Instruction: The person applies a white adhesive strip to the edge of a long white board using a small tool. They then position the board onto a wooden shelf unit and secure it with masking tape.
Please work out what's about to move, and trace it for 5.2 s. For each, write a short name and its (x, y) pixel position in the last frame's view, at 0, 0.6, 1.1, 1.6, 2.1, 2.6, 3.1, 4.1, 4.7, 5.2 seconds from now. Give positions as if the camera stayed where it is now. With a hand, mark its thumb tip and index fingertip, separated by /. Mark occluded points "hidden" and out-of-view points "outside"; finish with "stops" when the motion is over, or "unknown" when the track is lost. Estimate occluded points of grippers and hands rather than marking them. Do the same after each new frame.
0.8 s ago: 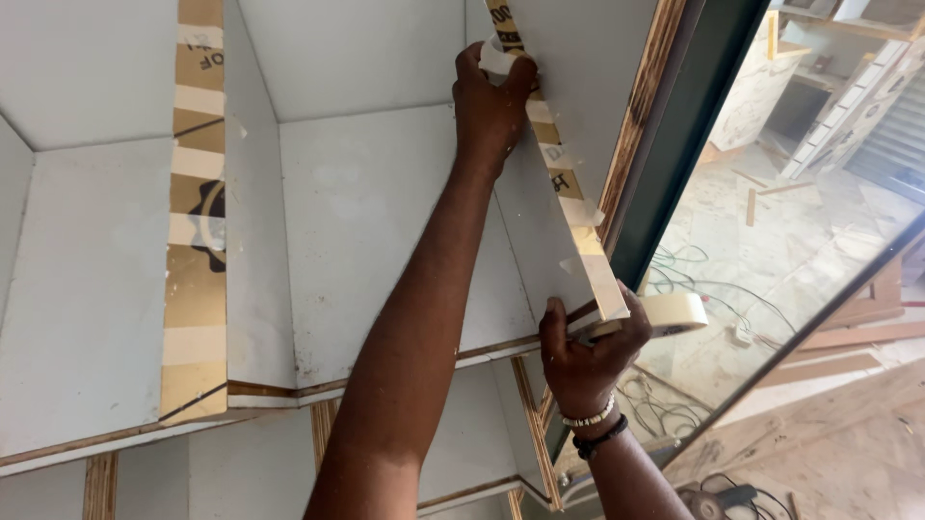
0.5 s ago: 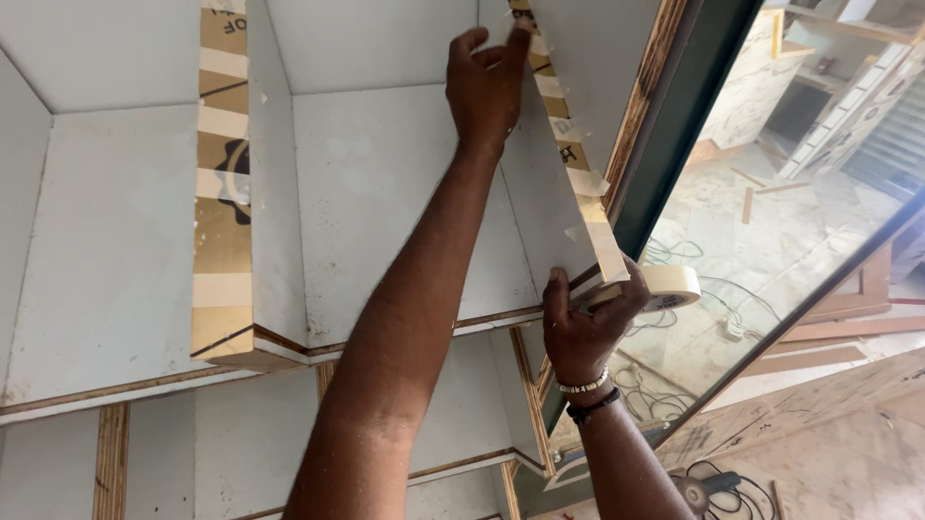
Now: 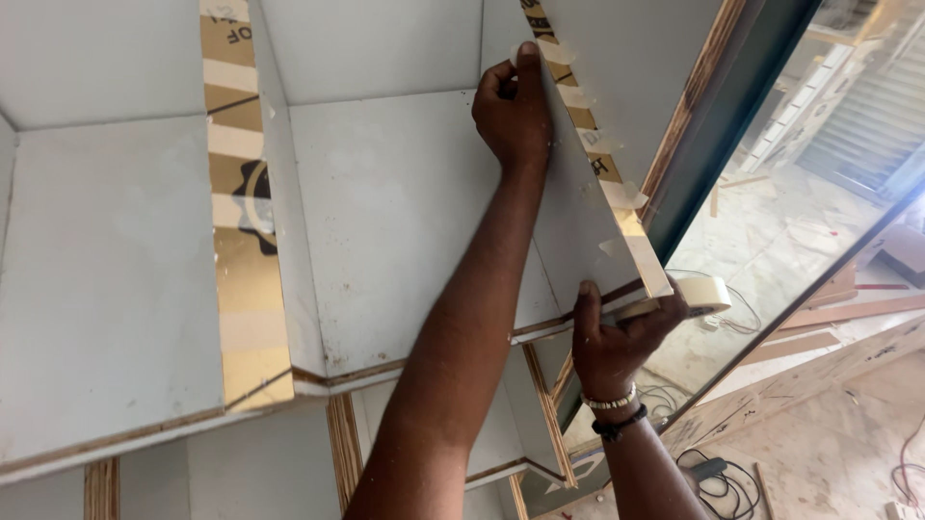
masking tape roll: (691, 298) (696, 320) (689, 335) (664, 407) (627, 514) (632, 517) outside (719, 357) (682, 255) (679, 282)
piece of masking tape: (551, 52) (562, 74) (584, 10) stops
piece of masking tape: hidden hidden hidden hidden hidden hidden hidden (611, 389) outside outside
left hand: (531, 50)/(531, 72) (539, 119)/(539, 74) (578, 90)/(563, 42) (621, 88)/(594, 43) outside/(588, 490) outside/(615, 475) (616, 503)/(609, 500) (585, 389)/(571, 378) outside outside
right hand: (589, 290)/(661, 278) (598, 304)/(666, 301) (627, 335)/(682, 300) (638, 408)/(647, 380) outside/(600, 461) outside/(611, 467) (621, 509)/(588, 487) (701, 375)/(720, 323) (585, 258)/(637, 240) (587, 281)/(628, 277)

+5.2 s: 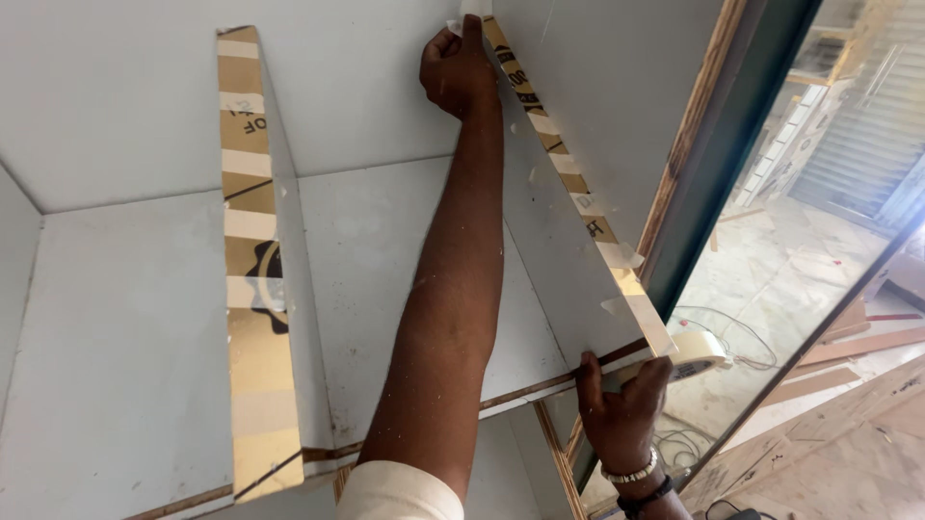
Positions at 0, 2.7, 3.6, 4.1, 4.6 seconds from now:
masking tape roll: (685, 355) (688, 333) (690, 339) (693, 340) (668, 338)
right hand: (588, 357)/(631, 352) (586, 345)/(629, 328) (588, 351)/(631, 337) (591, 352)/(635, 334) (577, 352)/(616, 341)

